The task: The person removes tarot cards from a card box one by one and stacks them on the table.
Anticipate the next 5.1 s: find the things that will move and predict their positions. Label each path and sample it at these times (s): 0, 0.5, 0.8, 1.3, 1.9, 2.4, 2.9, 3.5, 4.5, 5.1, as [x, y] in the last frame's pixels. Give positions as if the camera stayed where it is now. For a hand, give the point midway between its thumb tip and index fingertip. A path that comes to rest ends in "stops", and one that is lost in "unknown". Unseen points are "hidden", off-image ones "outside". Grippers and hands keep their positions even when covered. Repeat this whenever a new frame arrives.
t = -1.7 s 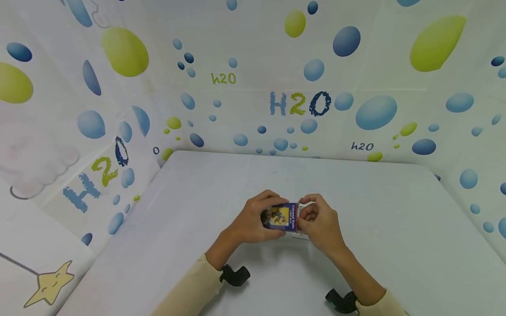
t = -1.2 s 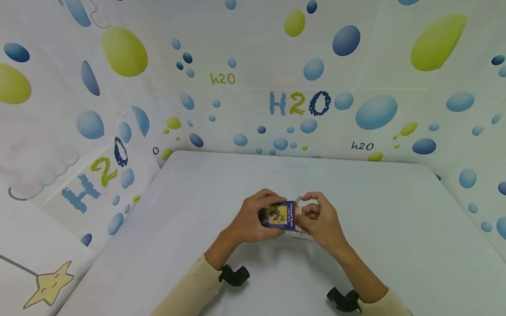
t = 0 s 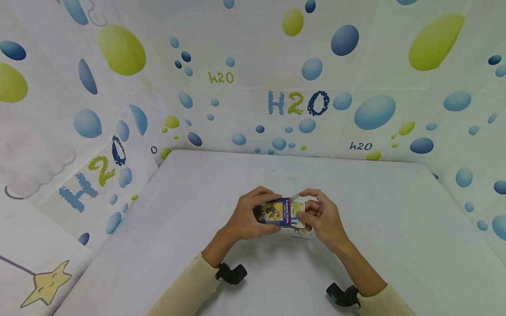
purple tarot card box: [272, 212] [271, 210] [270, 209] [266, 206] [261, 201] [259, 198] [259, 198] [262, 202] [267, 209] [263, 203]
white and yellow tarot card with red wings: [296, 214] [297, 213] [298, 211] [297, 209] [296, 206] [295, 203] [293, 200] [293, 206] [298, 216] [304, 210]
left hand: [276, 213] [274, 211] [273, 209] [269, 206] [265, 201] [262, 197] [262, 197] [264, 202] [269, 210] [265, 203]

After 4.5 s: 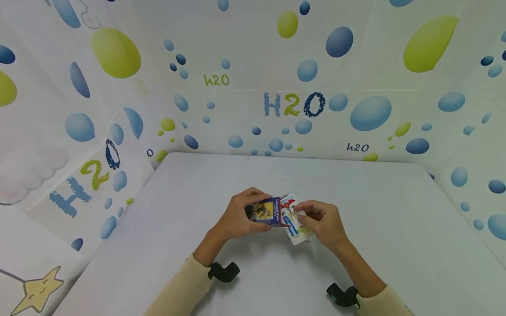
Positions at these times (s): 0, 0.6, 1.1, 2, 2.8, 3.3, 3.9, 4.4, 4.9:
purple tarot card box: [263, 212] [259, 206] [257, 203] [256, 201] [256, 201] [258, 204] [265, 210] [271, 214] [275, 215]
white and yellow tarot card with red wings: [294, 219] [301, 212] [301, 212] [301, 219] [300, 220] [301, 227] stops
left hand: [266, 213] [261, 206] [260, 204] [258, 201] [259, 202] [260, 204] [268, 210] [274, 215] [276, 216]

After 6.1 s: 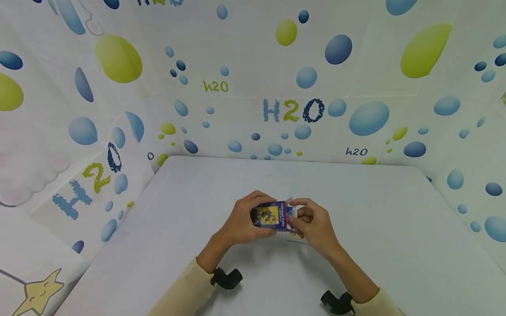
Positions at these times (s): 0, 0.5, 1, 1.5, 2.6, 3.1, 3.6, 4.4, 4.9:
purple tarot card box: [269, 216] [265, 213] [261, 212] [258, 208] [255, 205] [257, 207] [260, 211] [258, 208] [254, 205]
left hand: [271, 216] [267, 214] [264, 213] [261, 209] [258, 204] [259, 208] [262, 212] [259, 209] [255, 206]

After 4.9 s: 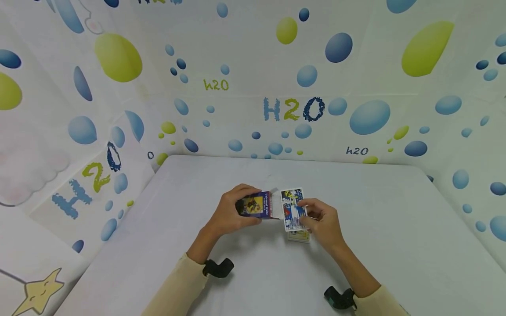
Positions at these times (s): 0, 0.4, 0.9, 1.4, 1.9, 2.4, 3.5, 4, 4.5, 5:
blue and white tarot card: [294, 210] [298, 209] [299, 217] [299, 220] stops
right hand: [292, 212] [295, 211] [296, 217] [296, 219] [295, 222] [294, 223] [294, 223] [296, 215] [292, 218] [280, 228]

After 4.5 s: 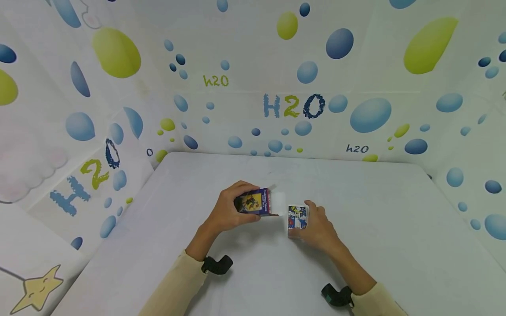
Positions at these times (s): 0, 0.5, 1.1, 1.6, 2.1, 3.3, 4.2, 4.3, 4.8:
purple tarot card box: [252, 202] [252, 202] [252, 203] [253, 203] [253, 203] [254, 203] [255, 204] [256, 205] [262, 209]
left hand: [255, 202] [255, 203] [255, 203] [255, 204] [255, 204] [256, 204] [257, 205] [258, 206] [264, 211]
right hand: [291, 216] [279, 225] [278, 228] [280, 227] [281, 225] [278, 231] [285, 218] [290, 210] [288, 206]

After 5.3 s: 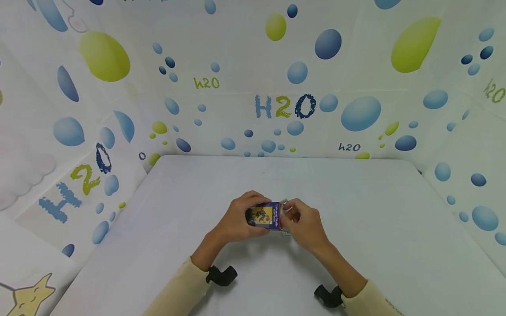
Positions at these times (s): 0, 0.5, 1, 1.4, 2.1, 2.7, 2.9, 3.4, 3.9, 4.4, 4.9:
purple tarot card box: [263, 215] [267, 219] [266, 218] [264, 217] [260, 213] [255, 210] [254, 209] [251, 207] [247, 202] stops
red and orange tarot card: hidden hidden [287, 216] [286, 216] [285, 214] [284, 213] [284, 211] [284, 210] [284, 206] stops
left hand: [265, 217] [268, 220] [267, 219] [265, 218] [262, 215] [257, 210] [256, 210] [252, 208] stops
right hand: [276, 214] [279, 218] [277, 214] [276, 212] [278, 210] [281, 206] [282, 206] [284, 205] [286, 204] [287, 204] [283, 207]

